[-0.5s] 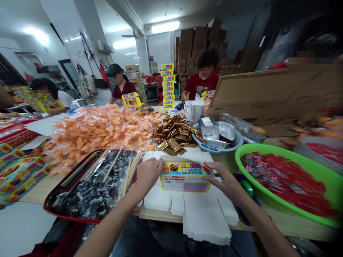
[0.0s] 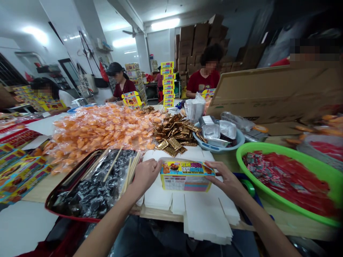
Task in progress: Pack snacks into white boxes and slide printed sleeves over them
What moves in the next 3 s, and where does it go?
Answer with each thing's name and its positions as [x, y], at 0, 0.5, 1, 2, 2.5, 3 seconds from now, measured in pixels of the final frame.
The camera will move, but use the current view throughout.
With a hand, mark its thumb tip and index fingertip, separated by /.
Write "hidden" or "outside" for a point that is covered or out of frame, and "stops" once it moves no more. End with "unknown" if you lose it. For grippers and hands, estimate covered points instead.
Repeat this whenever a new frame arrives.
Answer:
closed yellow printed snack box: [186, 176] [185, 176] [186, 175] [198, 170] [202, 169] [203, 170]
left hand: [161, 162]/[157, 173] [164, 166]/[169, 160] [165, 180]/[171, 169] [188, 179]/[195, 175] [194, 178]/[196, 177] [192, 178]/[195, 176]
right hand: [208, 175]/[205, 163] [204, 166]/[206, 166] [205, 180]/[201, 171] [209, 157]/[208, 150] [216, 158]/[215, 150] [262, 208]/[260, 211]

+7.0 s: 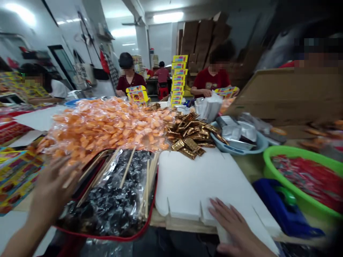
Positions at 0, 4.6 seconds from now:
white folding box with yellow edges: [206, 191] [222, 226]
right hand: [222, 241]/[210, 209] [229, 186]/[224, 184]

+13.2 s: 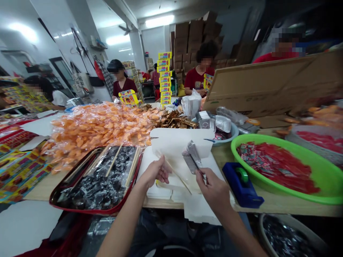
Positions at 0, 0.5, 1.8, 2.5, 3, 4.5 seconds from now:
wrapped wooden stick: [177, 176] [173, 170] [167, 168] [173, 169] stops
small foil tray: [192, 158] [196, 157] [187, 176] stops
black snack in clear wrapper: hidden hidden hidden hidden [124, 142] [193, 173]
left hand: [164, 155]/[171, 172] [107, 156]/[100, 159] [163, 171]/[166, 170] [126, 153]/[133, 146] [128, 143]/[123, 138] [171, 178]/[171, 169]
right hand: [199, 172]/[198, 173] [201, 172]/[201, 171] [177, 177]/[177, 174] [230, 163]/[229, 158] [255, 156]/[262, 164] [293, 167]/[302, 175]

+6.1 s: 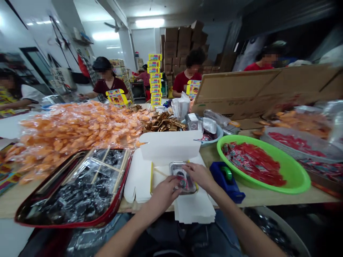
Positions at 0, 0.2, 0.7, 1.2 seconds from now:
white folding box with yellow edges: [173, 163] [171, 164] [186, 169] hidden
small foil tray: [182, 178] [181, 178] [192, 180] [192, 180]
left hand: [179, 190]/[181, 182] [179, 190]/[181, 183] [138, 138]/[140, 136] [136, 128]/[134, 129]
right hand: [184, 165]/[185, 169] [191, 170]/[192, 168] [206, 177]/[202, 177] unknown

